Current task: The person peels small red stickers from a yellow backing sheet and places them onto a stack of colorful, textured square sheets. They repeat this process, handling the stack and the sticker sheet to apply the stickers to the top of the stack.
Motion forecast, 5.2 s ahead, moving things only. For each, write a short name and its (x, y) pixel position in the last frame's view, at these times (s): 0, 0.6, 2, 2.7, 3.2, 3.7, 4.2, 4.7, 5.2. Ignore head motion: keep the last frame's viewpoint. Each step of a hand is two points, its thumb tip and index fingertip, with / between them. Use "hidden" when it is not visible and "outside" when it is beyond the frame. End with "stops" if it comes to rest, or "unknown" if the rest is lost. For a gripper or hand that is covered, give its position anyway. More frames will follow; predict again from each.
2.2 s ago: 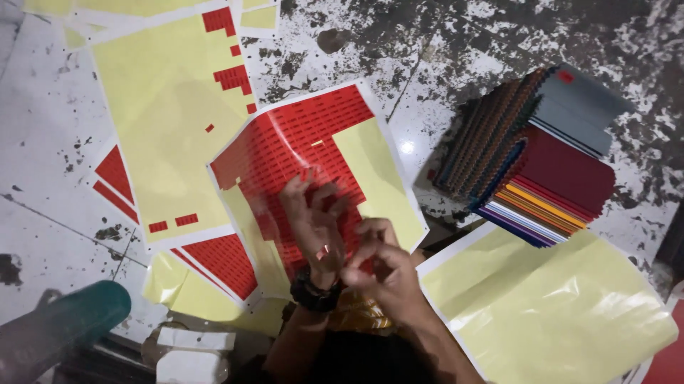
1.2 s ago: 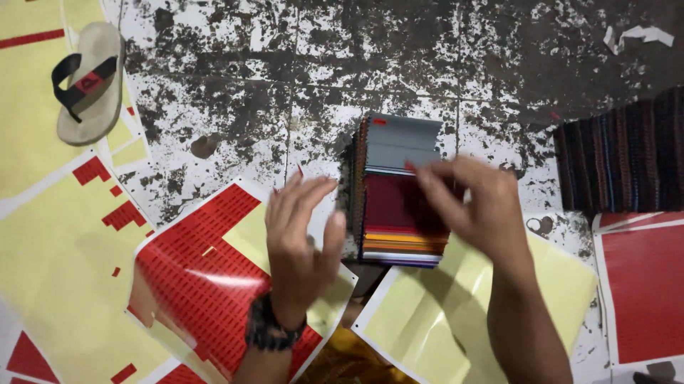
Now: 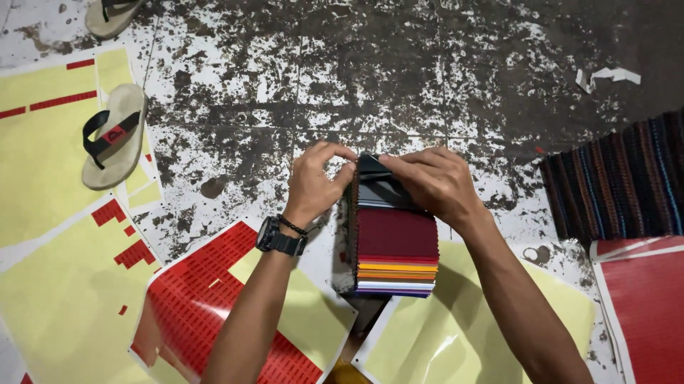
left hand: (349, 165)/(353, 158) (346, 168)/(353, 165) (351, 163)/(361, 163) (341, 159)/(355, 154) (347, 170)/(363, 145) (347, 177)/(366, 159) (353, 180)/(369, 150) (352, 184)/(363, 142) (340, 171)/(358, 162)
right hand: (397, 167)/(381, 157) (389, 168)/(383, 146) (376, 167)/(374, 164) (389, 161)/(390, 163) (378, 175)/(372, 171) (377, 170)/(370, 165) (374, 175)/(371, 172) (376, 175)/(374, 172) (376, 166)/(375, 166)

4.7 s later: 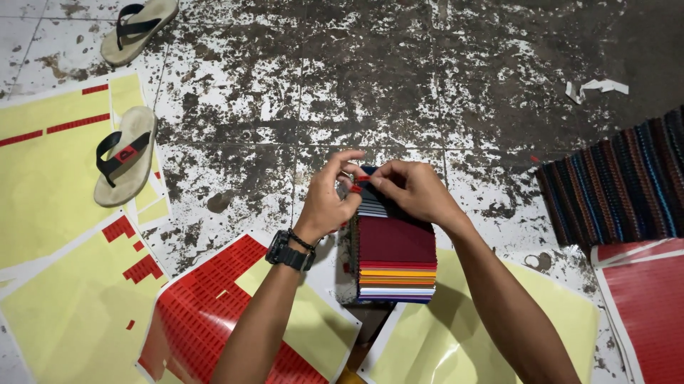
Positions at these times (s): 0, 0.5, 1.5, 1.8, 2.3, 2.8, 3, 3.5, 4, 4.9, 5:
small red sticker: hidden hidden (359, 168) (370, 180) (367, 174) (368, 174) (368, 176) hidden hidden hidden hidden
small red sticker: hidden hidden (329, 214) (337, 219) hidden hidden hidden (331, 191) hidden hidden hidden
small red sticker: hidden hidden (323, 224) (328, 228) hidden hidden hidden (325, 204) hidden hidden hidden
left hand: (353, 194)/(362, 154) (341, 183)/(358, 173) (339, 183)/(349, 158) (349, 189)/(361, 164) (339, 187)/(352, 179) (352, 184)/(362, 179) (343, 187)/(362, 179) (347, 148)/(359, 140) (352, 165)/(361, 161) (341, 182)/(358, 174) (339, 180)/(354, 175)
right hand: (375, 185)/(373, 182) (375, 177)/(374, 177) (383, 204)/(381, 189) (382, 186)/(378, 185) (375, 180)/(373, 180) (388, 182)/(384, 160) (389, 177)/(391, 174) (376, 189)/(371, 182) (374, 181)/(374, 181) (384, 178)/(386, 176) (385, 175)/(390, 179)

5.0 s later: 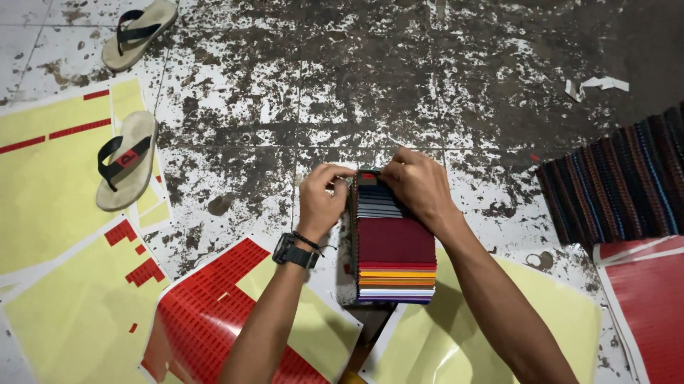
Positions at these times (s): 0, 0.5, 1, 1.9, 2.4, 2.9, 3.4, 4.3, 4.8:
small red sticker: hidden (350, 187) (369, 184) (369, 176) hidden hidden hidden hidden hidden
small red sticker: hidden (346, 201) hidden hidden hidden (337, 195) (366, 181) (368, 177) (370, 176)
left hand: (340, 181)/(355, 175) (352, 145)/(369, 141) (362, 140)/(369, 142) (346, 177)/(362, 178) (331, 174)/(346, 171) (342, 154)/(354, 148) (365, 135)/(380, 132) (351, 179)/(364, 177) (350, 181)/(364, 177)
right hand: (385, 174)/(390, 179) (378, 191)/(373, 186) (377, 190)/(372, 189) (380, 185)/(382, 177) (389, 174)/(397, 179) (390, 197)/(394, 190) (375, 186)/(370, 185) (372, 184)/(373, 182) (386, 181)/(384, 175)

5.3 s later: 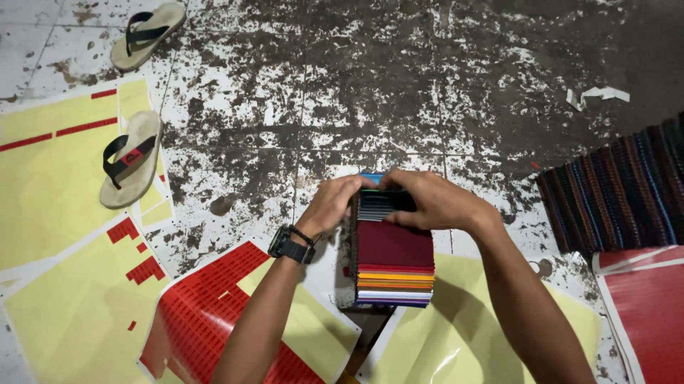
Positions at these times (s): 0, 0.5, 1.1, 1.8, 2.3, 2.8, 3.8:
left hand: (359, 181)/(376, 187) (360, 191)/(364, 172) (368, 206)/(364, 173) (374, 179)/(368, 172) (376, 178)/(367, 171) (367, 176)/(368, 170) (389, 174)/(386, 163)
right hand: (390, 221)/(385, 195) (396, 223)/(362, 169) (383, 167)/(370, 157) (393, 310)/(403, 323) (420, 311)/(414, 314) (416, 306)/(417, 288) (382, 304)/(379, 251)

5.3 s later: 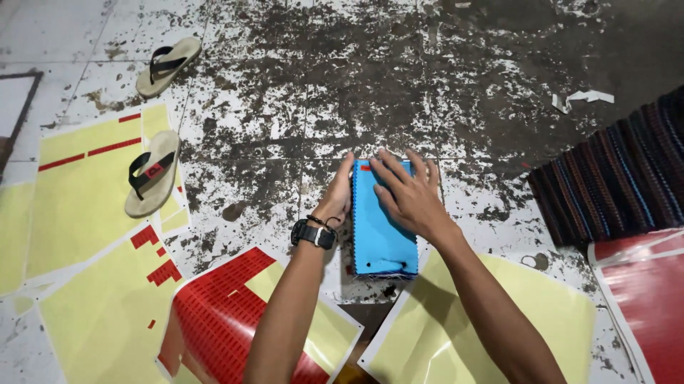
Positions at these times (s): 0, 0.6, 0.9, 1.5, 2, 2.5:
colorful fabric swatch book: (385, 219) (387, 220) (385, 219) (380, 181) (345, 86) (345, 122)
left hand: (354, 152)/(371, 176) (340, 152)/(359, 161) (366, 165)/(360, 149) (353, 143)/(328, 105) (336, 127)/(322, 115) (338, 145)/(327, 148)
right hand: (378, 189)/(371, 161) (370, 165)/(377, 163) (397, 183)/(443, 143) (380, 160)/(393, 141) (347, 59)/(345, 68) (347, 99)/(352, 96)

